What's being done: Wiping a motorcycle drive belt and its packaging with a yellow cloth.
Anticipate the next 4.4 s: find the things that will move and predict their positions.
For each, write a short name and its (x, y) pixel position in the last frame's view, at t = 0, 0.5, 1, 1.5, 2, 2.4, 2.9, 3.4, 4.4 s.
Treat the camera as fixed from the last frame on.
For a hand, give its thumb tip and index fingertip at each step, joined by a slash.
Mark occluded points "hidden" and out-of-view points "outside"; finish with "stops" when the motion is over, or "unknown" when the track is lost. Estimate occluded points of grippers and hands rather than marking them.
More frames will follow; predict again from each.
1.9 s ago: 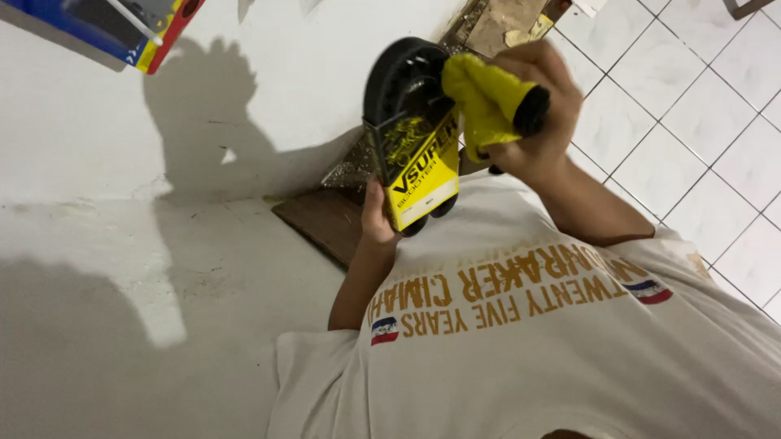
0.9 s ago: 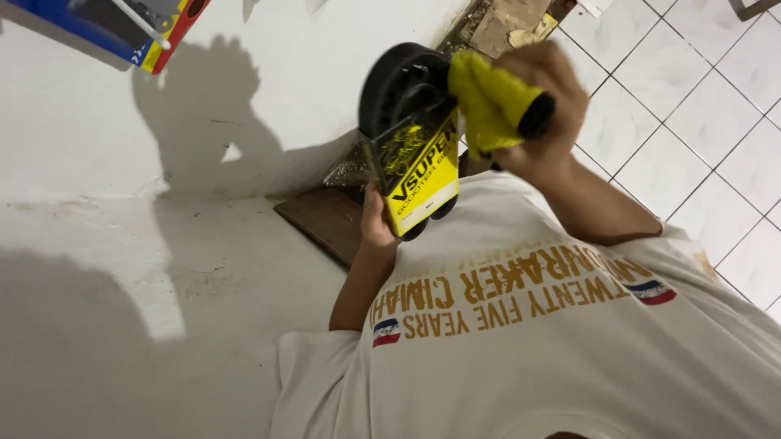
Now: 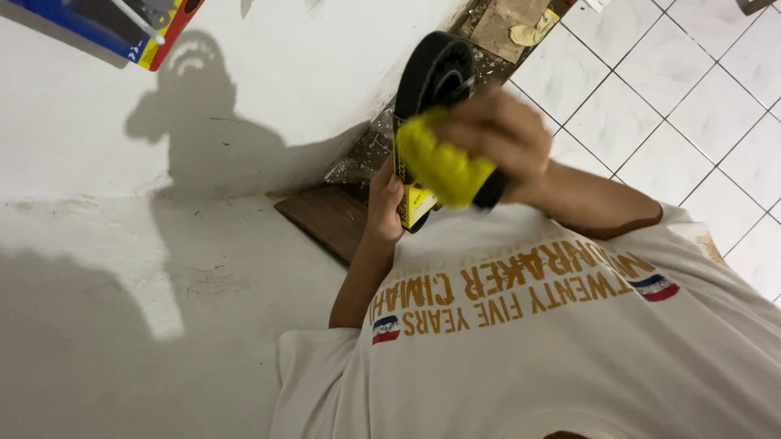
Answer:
black drive belt in yellow and black sleeve: (421, 128) (405, 135) (432, 146) (422, 141) (404, 137) (419, 144) (418, 144) (408, 142) (412, 146)
yellow cloth with black trim: (447, 161) (489, 105) (494, 115) (462, 147) (485, 114) (466, 127) (479, 104) (480, 106) (489, 101)
left hand: (396, 186)/(415, 144) (369, 189)/(394, 156) (406, 186)/(424, 143) (397, 184)/(416, 144) (368, 190)/(393, 159) (393, 188)/(417, 150) (391, 194)/(404, 149) (375, 197)/(399, 156) (381, 197)/(402, 161)
right hand: (435, 175)/(432, 145) (463, 102)/(481, 68) (456, 85)/(478, 64) (445, 149)/(454, 114) (466, 132)/(477, 81) (438, 118)/(462, 87) (451, 114)/(476, 60) (458, 96)/(477, 66) (461, 96)/(476, 53)

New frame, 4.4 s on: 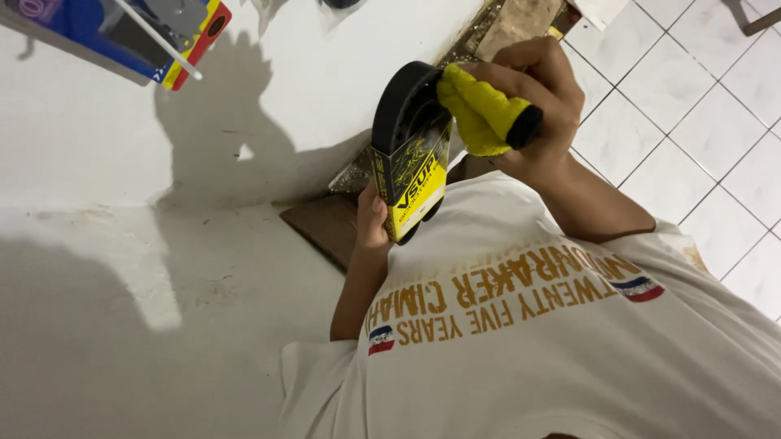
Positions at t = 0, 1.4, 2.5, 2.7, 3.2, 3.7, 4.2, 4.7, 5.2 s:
black drive belt in yellow and black sleeve: (410, 154) (414, 156) (421, 153) (410, 145) (421, 151) (421, 151) (396, 144) (418, 149) (416, 146)
yellow cloth with black trim: (484, 111) (490, 111) (470, 137) (451, 165) (480, 120) (487, 112) (475, 129) (478, 118) (460, 149)
left hand: (379, 204)/(400, 168) (387, 204)/(399, 159) (397, 192)/(412, 151) (391, 190)/(406, 152) (393, 194)/(411, 155) (388, 193)/(415, 165) (362, 189)/(385, 163) (390, 194)/(414, 166) (400, 187)/(407, 144)
right hand: (457, 106)/(472, 64) (465, 100)/(479, 68) (442, 132)/(463, 93) (429, 171)/(440, 129) (452, 117)/(468, 78) (468, 100)/(484, 70) (456, 131)/(468, 93) (450, 110)/(471, 71) (441, 146)/(446, 116)

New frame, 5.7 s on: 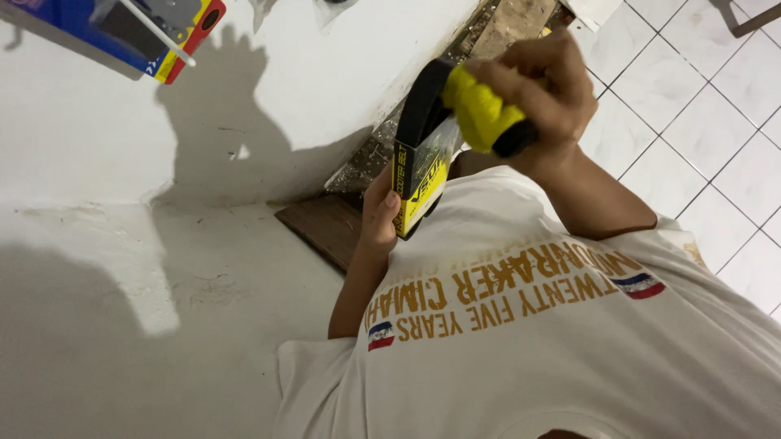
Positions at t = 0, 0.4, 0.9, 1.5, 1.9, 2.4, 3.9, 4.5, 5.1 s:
black drive belt in yellow and black sleeve: (422, 151) (411, 146) (412, 146) (409, 141) (420, 149) (416, 146) (395, 127) (413, 138) (423, 150)
yellow cloth with black trim: (486, 112) (478, 122) (486, 108) (442, 170) (479, 114) (491, 109) (438, 211) (455, 182) (497, 120)
left hand: (394, 195)/(410, 150) (376, 192)/(400, 163) (376, 195)/(399, 162) (389, 185)/(409, 153) (389, 194)/(406, 152) (382, 192)/(403, 161) (378, 142)/(377, 108) (404, 162)/(391, 118) (420, 178)/(407, 134)
right hand: (456, 97)/(473, 72) (457, 110)/(472, 83) (458, 103)/(479, 66) (419, 171)/(424, 156) (455, 99)/(471, 68) (471, 95)/(489, 70) (440, 216)/(418, 171) (452, 213)/(437, 175) (476, 132)/(481, 97)

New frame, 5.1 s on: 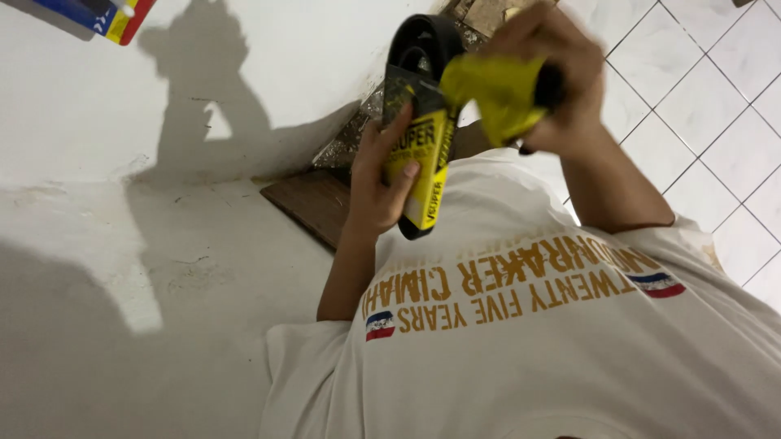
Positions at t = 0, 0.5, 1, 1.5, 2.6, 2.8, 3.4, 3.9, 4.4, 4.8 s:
black drive belt in yellow and black sleeve: (421, 128) (472, 176) (463, 170) (414, 136) (426, 133) (422, 132) (427, 140) (447, 157) (469, 171) (478, 188)
yellow cloth with black trim: (503, 95) (514, 61) (554, 57) (485, 133) (509, 61) (492, 73) (519, 91) (535, 65) (510, 48) (432, 105)
left hand: (417, 158)/(405, 110) (445, 202)/(458, 169) (439, 188)/(445, 155) (400, 156)/(393, 119) (410, 146)/(404, 107) (407, 144)/(400, 105) (409, 152)/(406, 114) (427, 172)/(430, 136) (446, 190)/(451, 152) (452, 208)/(465, 169)
right hand: (480, 109)/(487, 70) (509, 77)/(485, 42) (554, 72)/(544, 5) (459, 142)/(480, 97) (516, 69)/(504, 18) (495, 95)/(481, 43) (523, 116)/(513, 48) (513, 73)/(521, 39) (491, 56)/outside (443, 126)/(411, 80)

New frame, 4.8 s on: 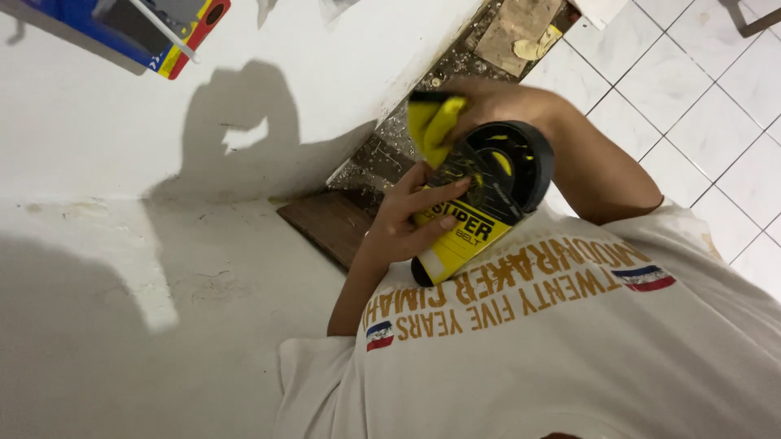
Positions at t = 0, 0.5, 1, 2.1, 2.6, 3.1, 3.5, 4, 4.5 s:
black drive belt in yellow and black sleeve: (478, 201) (445, 166) (420, 158) (411, 140) (461, 187) (483, 207) (481, 205) (477, 197) (464, 186)
yellow cloth with black trim: (436, 124) (537, 130) (489, 96) (442, 225) (501, 76) (498, 86) (544, 92) (561, 96) (557, 111)
left hand: (454, 221)/(465, 184) (426, 184)/(423, 156) (402, 172)/(396, 135) (392, 151)/(390, 117) (436, 202)/(442, 166) (454, 223)/(465, 185) (455, 222)/(465, 183) (451, 213)/(458, 176) (442, 198)/(446, 162)
right hand: (446, 144)/(416, 101) (540, 164)/(515, 123) (490, 118)/(486, 63) (451, 249)/(421, 207) (484, 82)/(493, 40) (511, 111)/(462, 84) (521, 122)/(549, 56) (541, 115)/(569, 52) (553, 140)/(584, 64)

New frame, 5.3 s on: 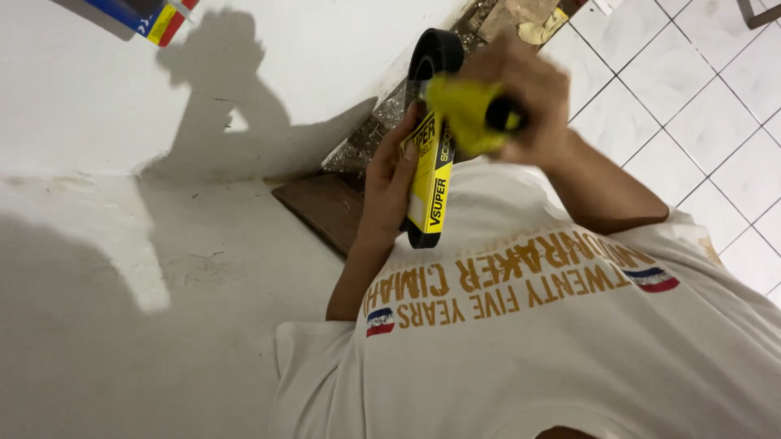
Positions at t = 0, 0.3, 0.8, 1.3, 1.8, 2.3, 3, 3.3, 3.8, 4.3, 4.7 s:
black drive belt in yellow and black sleeve: (431, 141) (417, 126) (413, 125) (407, 112) (379, 122) (353, 116) (402, 112) (390, 107) (379, 110) (432, 141) (472, 177)
yellow cloth with black trim: (473, 112) (450, 180) (447, 146) (457, 121) (456, 129) (432, 177) (489, 103) (485, 167) (460, 205) (538, 60) (536, 64)
left hand: (415, 147)/(413, 110) (395, 137)/(398, 102) (391, 134)/(395, 99) (397, 137)/(382, 89) (362, 140)/(366, 104) (345, 141)/(337, 107) (394, 151)/(334, 111) (371, 142)/(354, 101) (361, 142)/(345, 100) (401, 163)/(381, 110) (430, 190)/(426, 137)
right hand: (479, 146)/(465, 103) (456, 195)/(436, 155) (434, 161)/(430, 131) (441, 134)/(440, 95) (441, 131)/(438, 107) (417, 171)/(418, 147) (462, 102)/(472, 74) (464, 191)/(459, 146) (453, 212)/(439, 179) (504, 68)/(565, 16) (513, 67)/(510, 4)

